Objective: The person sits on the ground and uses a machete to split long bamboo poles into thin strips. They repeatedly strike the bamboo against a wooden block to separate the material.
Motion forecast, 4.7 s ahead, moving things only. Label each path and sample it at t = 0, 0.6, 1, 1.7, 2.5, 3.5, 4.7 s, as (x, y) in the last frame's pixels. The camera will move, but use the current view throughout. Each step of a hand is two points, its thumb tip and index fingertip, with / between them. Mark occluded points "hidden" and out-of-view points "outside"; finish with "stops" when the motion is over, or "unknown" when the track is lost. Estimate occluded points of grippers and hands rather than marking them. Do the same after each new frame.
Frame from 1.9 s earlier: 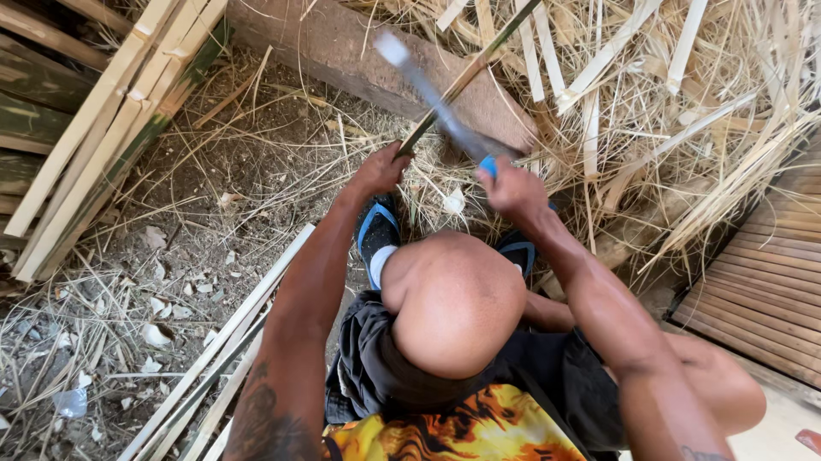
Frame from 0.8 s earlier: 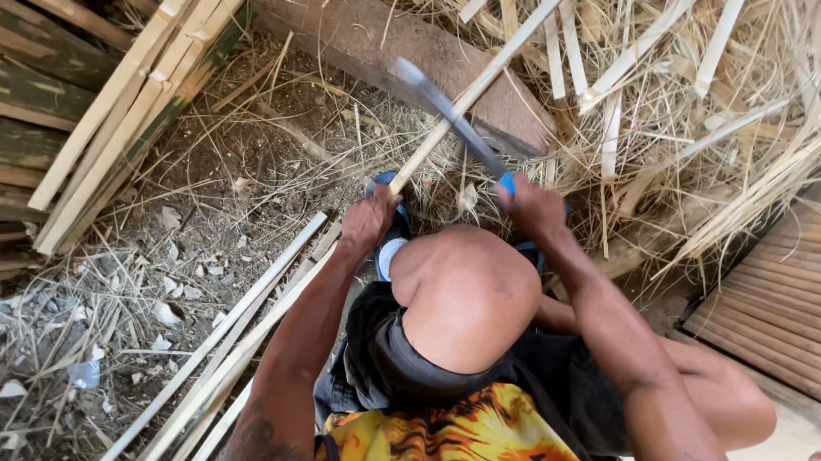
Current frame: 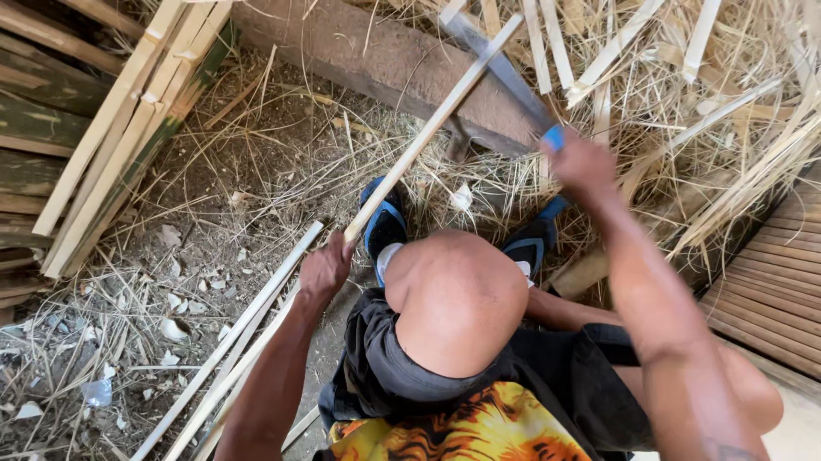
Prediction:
machete with blue handle: (516, 87) (466, 133) (559, 60) (588, 52) (453, 154) (429, 175) (500, 108)
thin bamboo strip with green skin: (321, 269) (343, 244) (320, 257) (324, 255) (349, 248) (333, 248) (350, 244)
left hand: (355, 235)/(342, 243) (368, 217)/(364, 221) (341, 225)/(344, 243) (351, 218)/(353, 235) (369, 220)/(369, 233) (364, 219)/(357, 212) (399, 198)/(393, 170)
right hand: (541, 145)/(560, 148) (503, 194)/(517, 195) (566, 110)/(574, 126) (582, 102)/(588, 116) (512, 161)/(524, 162) (473, 196)/(489, 185) (514, 165)/(531, 161)

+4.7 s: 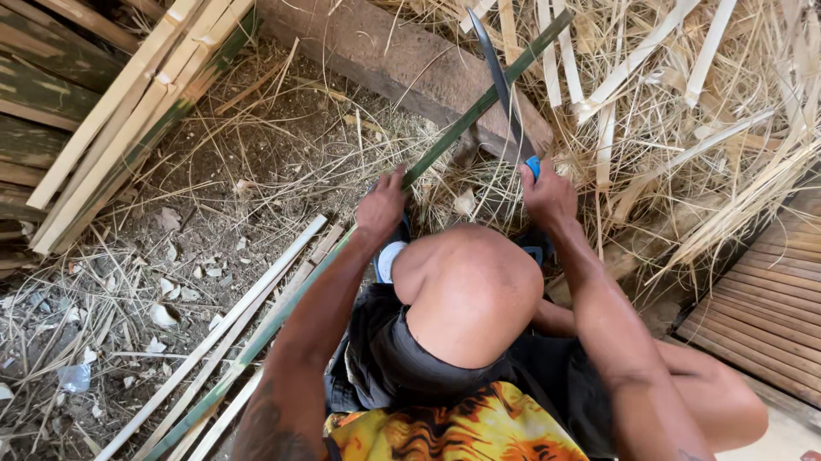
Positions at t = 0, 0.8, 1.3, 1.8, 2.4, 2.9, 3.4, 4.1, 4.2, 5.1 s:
machete with blue handle: (511, 110) (432, 177) (577, 87) (550, 84) (472, 73) (386, 99) (472, 8) (351, 141) (349, 145) (329, 89)
thin bamboo strip with green skin: (353, 237) (334, 241) (330, 241) (323, 242) (264, 299) (225, 308) (307, 245) (200, 374) (192, 404) (177, 427)
left hand: (404, 194)/(400, 166) (385, 186)/(384, 187) (385, 195)/(377, 192) (377, 195)/(366, 201) (358, 193)/(346, 183) (333, 204)/(326, 198) (408, 138)/(396, 139) (247, 319)/(243, 306) (265, 316)/(255, 306) (278, 124)/(232, 68)
right hand: (521, 167)/(538, 165) (481, 207)/(500, 200) (560, 142)/(568, 153) (569, 134)/(574, 156) (496, 136)/(515, 128) (430, 147)/(446, 133) (498, 86)/(519, 79) (400, 180)/(414, 166) (395, 182)/(412, 170) (368, 143)/(387, 140)

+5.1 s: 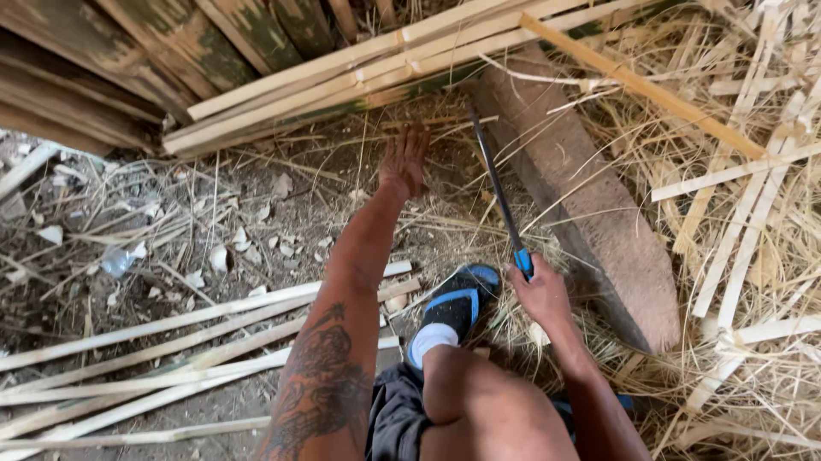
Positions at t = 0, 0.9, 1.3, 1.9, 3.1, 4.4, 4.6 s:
machete with blue handle: (502, 199) (558, 243) (758, 307) (675, 292) (613, 277) (486, 162) (491, 138)
wide bamboo slat with green skin: (455, 74) (455, 74) (455, 74) (455, 74) (455, 74) (455, 74) (471, 84)
bunch of bamboo shavings: (410, 173) (486, 251) (655, 119) hidden hidden hidden hidden
small tuft of bamboo fibres: hidden hidden (550, 308) (635, 285) hidden hidden hidden
left hand: (432, 191)/(427, 129) (441, 276)/(436, 253) (648, 115)/(645, 87) (587, 272)/(565, 272) (495, 199)/(522, 172) (383, 153)/(369, 129) (384, 138)/(369, 98)
right hand: (507, 265)/(525, 271) (548, 316)/(569, 323) (675, 374)/(676, 378) (631, 377)/(638, 366) (597, 330)/(593, 338) (493, 230)/(508, 241) (492, 210)/(503, 223)

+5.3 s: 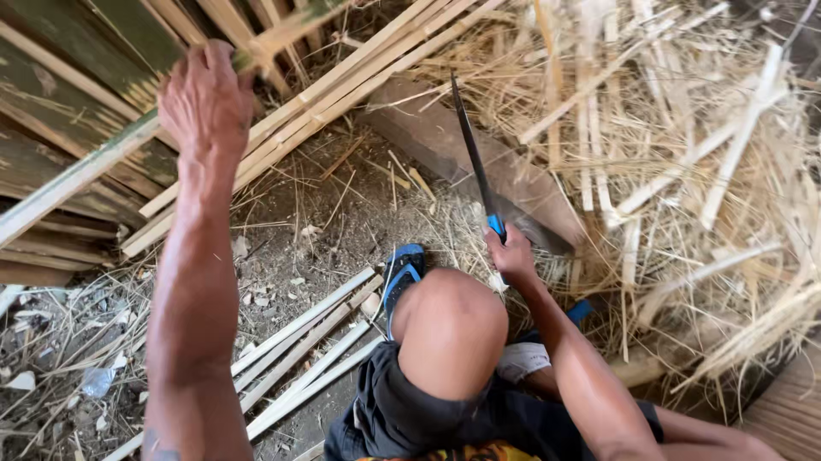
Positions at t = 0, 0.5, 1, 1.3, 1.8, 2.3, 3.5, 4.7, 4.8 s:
machete with blue handle: (477, 166) (693, 162) (569, 198) (563, 207) (560, 218) (535, 230) (486, 224) (472, 221) (486, 223)
wide bamboo slat with green skin: (263, 49) (400, 181) (473, 248) (458, 263) (457, 257) (451, 285) (445, 271) (456, 256) (443, 270)
orange-brown bamboo offcut: (552, 70) (784, 93) hidden hidden hidden hidden hidden hidden hidden
left hand: (252, 63)/(222, 56) (377, 159)/(355, 142) (429, 251)/(427, 266) (395, 287)/(395, 303) (452, 246)/(445, 237) (437, 287)/(439, 294) (420, 270)/(422, 285) (449, 267)/(432, 262) (424, 277)/(416, 276)
right hand: (485, 231)/(491, 238) (630, 186)/(626, 193) (548, 245)/(549, 253) (545, 257)/(549, 263) (546, 268)/(550, 273) (538, 280)/(551, 275) (513, 269)/(527, 272) (504, 263)/(520, 264) (503, 275)/(522, 272)

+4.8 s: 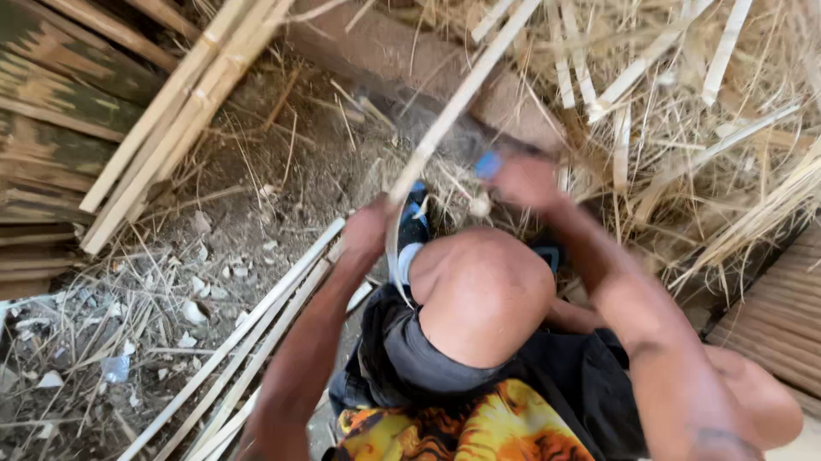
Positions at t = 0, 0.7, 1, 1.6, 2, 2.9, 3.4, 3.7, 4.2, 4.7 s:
machete with blue handle: (446, 134) (462, 120) (493, 88) (416, 184) (465, 119) (506, 102) (465, 128) (477, 104) (474, 124) (510, 101)
wide bamboo slat with green skin: (395, 199) (363, 216) (359, 225) (378, 213) (383, 191) (357, 235) (393, 201) (362, 238) (365, 230) (354, 236)
bent pale bamboo peeling: hidden hidden hidden (366, 192) (372, 178) (396, 163) (402, 189) (386, 204) (396, 175) (390, 190)
left hand: (391, 207)/(383, 208) (368, 246)/(359, 240) (372, 232)/(358, 229) (376, 229)/(360, 223) (389, 207)/(369, 200) (358, 261)/(337, 244) (417, 184)/(397, 187) (379, 229)/(364, 224) (363, 259)/(346, 247) (369, 281)/(362, 257)
right hand: (473, 190)/(495, 182) (488, 163)/(505, 157) (523, 137)/(541, 138) (484, 184)/(503, 176) (489, 171)/(507, 172) (529, 148)/(550, 146) (487, 179)/(507, 170) (504, 148)/(523, 145) (507, 170)/(526, 161) (535, 154)/(557, 145)

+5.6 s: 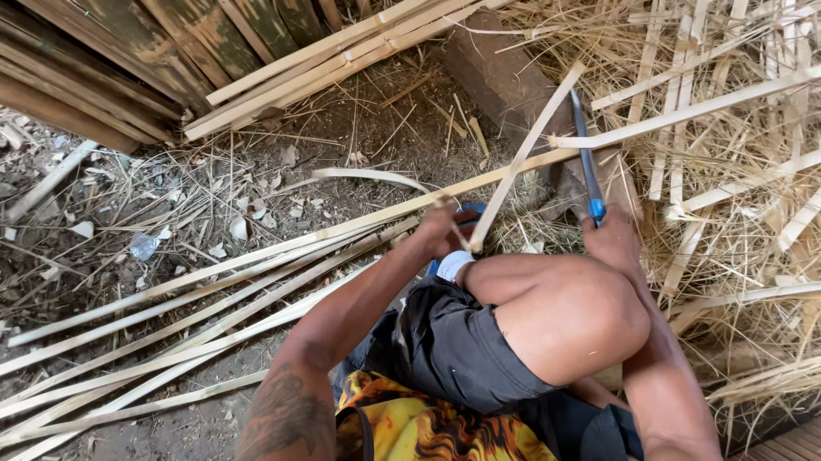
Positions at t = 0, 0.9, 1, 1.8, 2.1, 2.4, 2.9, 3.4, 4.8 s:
machete with blue handle: (586, 156) (584, 170) (586, 173) (577, 171) (612, 175) (612, 175) (591, 189) (513, 204) (601, 156)
wide bamboo slat with green skin: (423, 201) (423, 201) (423, 201) (481, 208) (434, 238) (482, 220) (440, 244) (437, 238) (476, 226)
bent pale bamboo peeling: (516, 166) (673, 34) (679, 83) hidden hidden hidden hidden hidden hidden
left hand: (454, 200)/(461, 200) (670, 68)/(664, 38) (720, 57)/(693, 32) (507, 197)/(500, 195) (442, 252)/(427, 232) (521, 214)/(523, 207) (471, 242)/(470, 241) (448, 248)/(447, 248) (504, 229)/(493, 233)
right hand: (585, 217)/(602, 220) (577, 237)/(596, 227) (578, 239)/(596, 231) (568, 243)/(587, 237) (622, 226)/(641, 229) (620, 229)/(637, 227) (612, 234)/(626, 231) (554, 251)/(572, 253) (609, 210)/(621, 219)

